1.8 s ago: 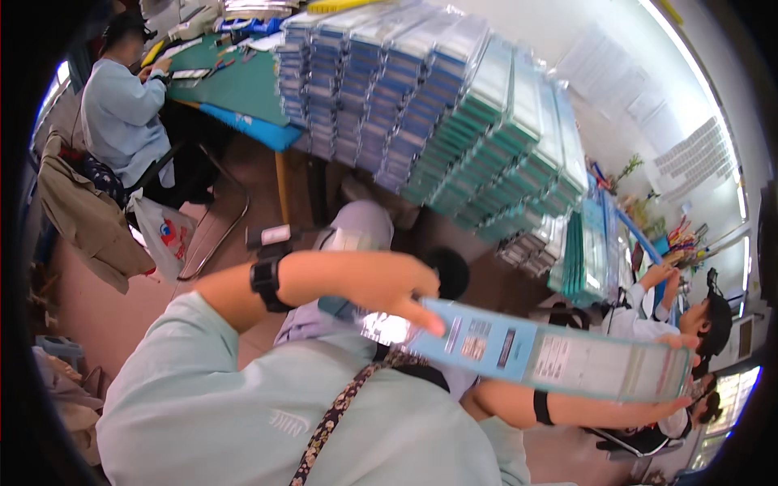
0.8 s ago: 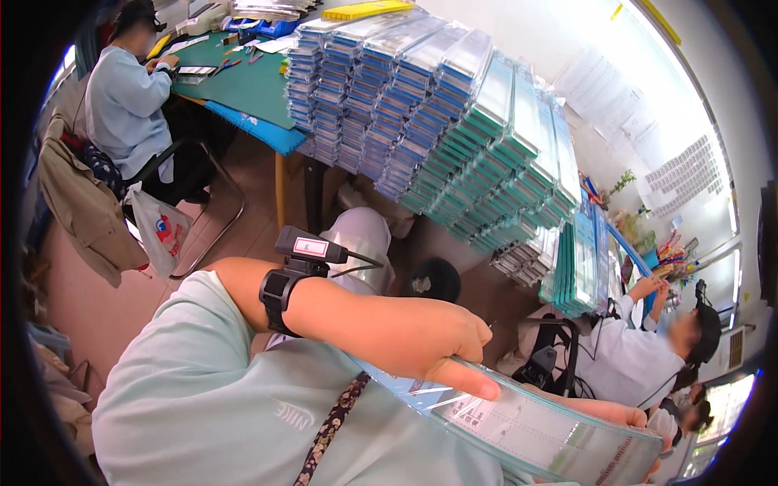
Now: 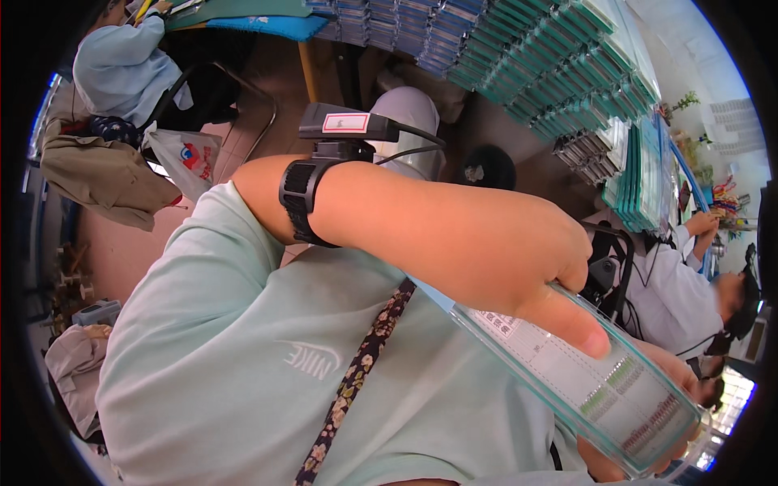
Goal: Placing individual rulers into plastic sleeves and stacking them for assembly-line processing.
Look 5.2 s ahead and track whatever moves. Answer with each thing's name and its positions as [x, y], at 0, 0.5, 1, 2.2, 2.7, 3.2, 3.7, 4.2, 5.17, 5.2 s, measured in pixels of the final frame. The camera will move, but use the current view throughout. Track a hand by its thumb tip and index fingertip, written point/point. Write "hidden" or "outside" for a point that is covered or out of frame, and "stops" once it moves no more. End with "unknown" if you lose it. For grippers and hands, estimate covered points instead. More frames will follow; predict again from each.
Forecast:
teal ruler case with clear lid and blue label: [535, 352] [537, 363] [548, 363] [591, 232] [536, 129] [572, 123] [545, 84] [402, 143] [484, 23] [483, 20]
clear plastic sleeve: [517, 338] [524, 356] [543, 359] [591, 229] [536, 125] [572, 119] [545, 84] [402, 143] [484, 23] [483, 20]
left hand: [586, 351]/[515, 276] [613, 365]/[534, 292] [622, 357]/[541, 305] [648, 149]/[617, 220] [572, 147]/[566, 212] [513, 74]/[524, 136] [483, 202]/[445, 146] unknown

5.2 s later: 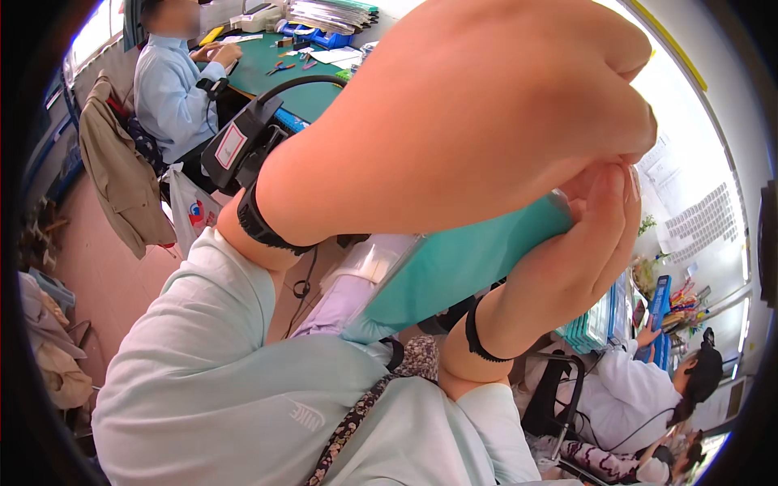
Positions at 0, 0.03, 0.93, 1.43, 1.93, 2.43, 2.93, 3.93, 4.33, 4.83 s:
teal ruler case with clear lid and blue label: [468, 253] [468, 253] [493, 280] [526, 351] [531, 371] [528, 391] [527, 316] [465, 297] [487, 314] [474, 323]
clear plastic sleeve: [468, 253] [468, 253] [493, 278] [537, 352] [536, 371] [533, 391] [528, 312] [465, 297] [487, 314] [474, 323]
left hand: [585, 93]/[585, 80] [588, 90]/[587, 78] [464, 228]/[466, 223] [435, 356]/[438, 352] [435, 373]/[438, 360] [449, 395]/[444, 374] [459, 303]/[432, 335] [534, 240]/[528, 201] [562, 259]/[557, 229] [533, 302]/[546, 276]
right hand: [610, 170]/[579, 133] [610, 168]/[576, 133] [635, 250]/[572, 202] [671, 355]/[679, 285] [632, 459]/[683, 386] [653, 450]/[700, 379] [678, 365]/[683, 247] [597, 248]/[567, 178] [608, 298]/[608, 222] [578, 328]/[596, 305]

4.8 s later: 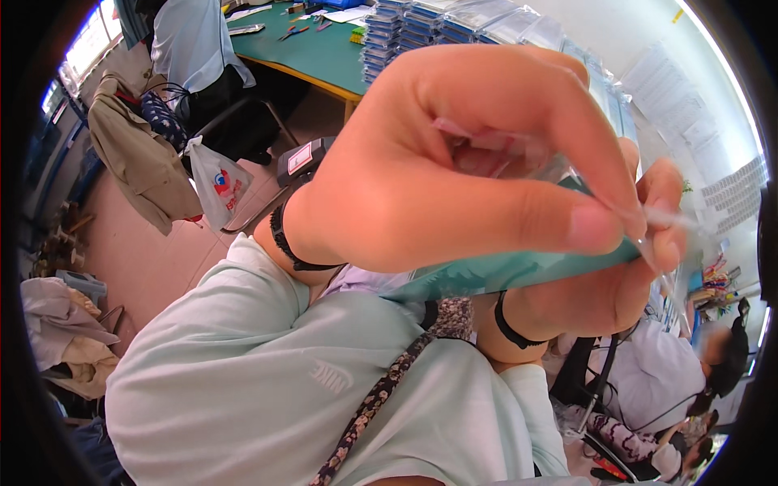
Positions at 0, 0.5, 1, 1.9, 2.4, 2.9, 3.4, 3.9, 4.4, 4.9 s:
teal ruler case with clear lid and blue label: [517, 267] [505, 268] [508, 227] [509, 222] [517, 230] [536, 235] [544, 242] [691, 257] [676, 195] [622, 154]
clear plastic sleeve: [517, 267] [511, 268] [508, 227] [509, 222] [517, 230] [536, 235] [544, 239] [694, 257] [680, 195] [622, 154]
left hand: [598, 234]/[608, 204] [542, 267]/[545, 256] [459, 188]/[467, 220] [481, 194]/[470, 189] [501, 188]/[480, 198] [513, 221]/[506, 189] [519, 250]/[482, 210] [422, 101]/[404, 154] [409, 108]/[397, 150] [409, 102]/[413, 135]
right hand: [636, 281]/[656, 253] [636, 276]/[624, 293] [635, 268]/[574, 176] [641, 223]/[588, 179] [645, 245]/[600, 186] [614, 219]/[572, 168] [507, 286]/[510, 226] [691, 448]/[709, 422] [676, 209]/[690, 205] [629, 186]/[632, 173]

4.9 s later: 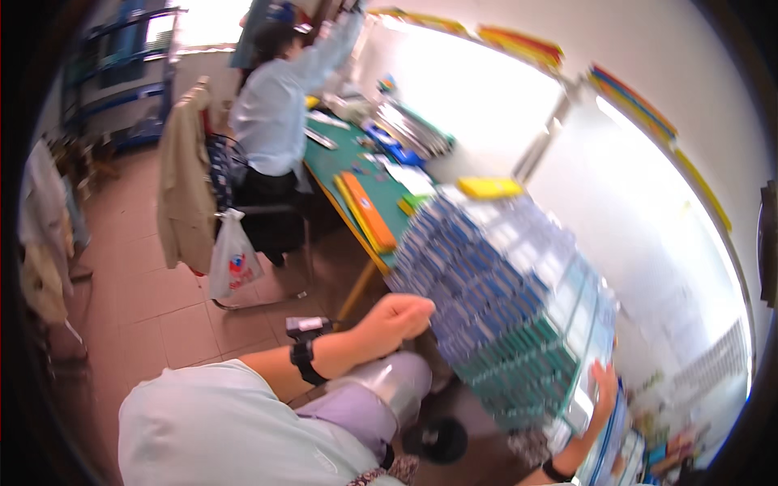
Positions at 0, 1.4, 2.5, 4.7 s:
teal ruler case with clear lid and blue label: [590, 358] [594, 324] [594, 324] hidden
clear plastic sleeve: [590, 358] [594, 324] [594, 324] hidden
left hand: [427, 305]/[420, 329] [433, 317]/[410, 339] [427, 330]/[407, 349] [417, 359]/[400, 375]
right hand: [589, 385]/[595, 374] [578, 371]/[585, 357] [564, 338]/[577, 336] [397, 417]/[406, 414]

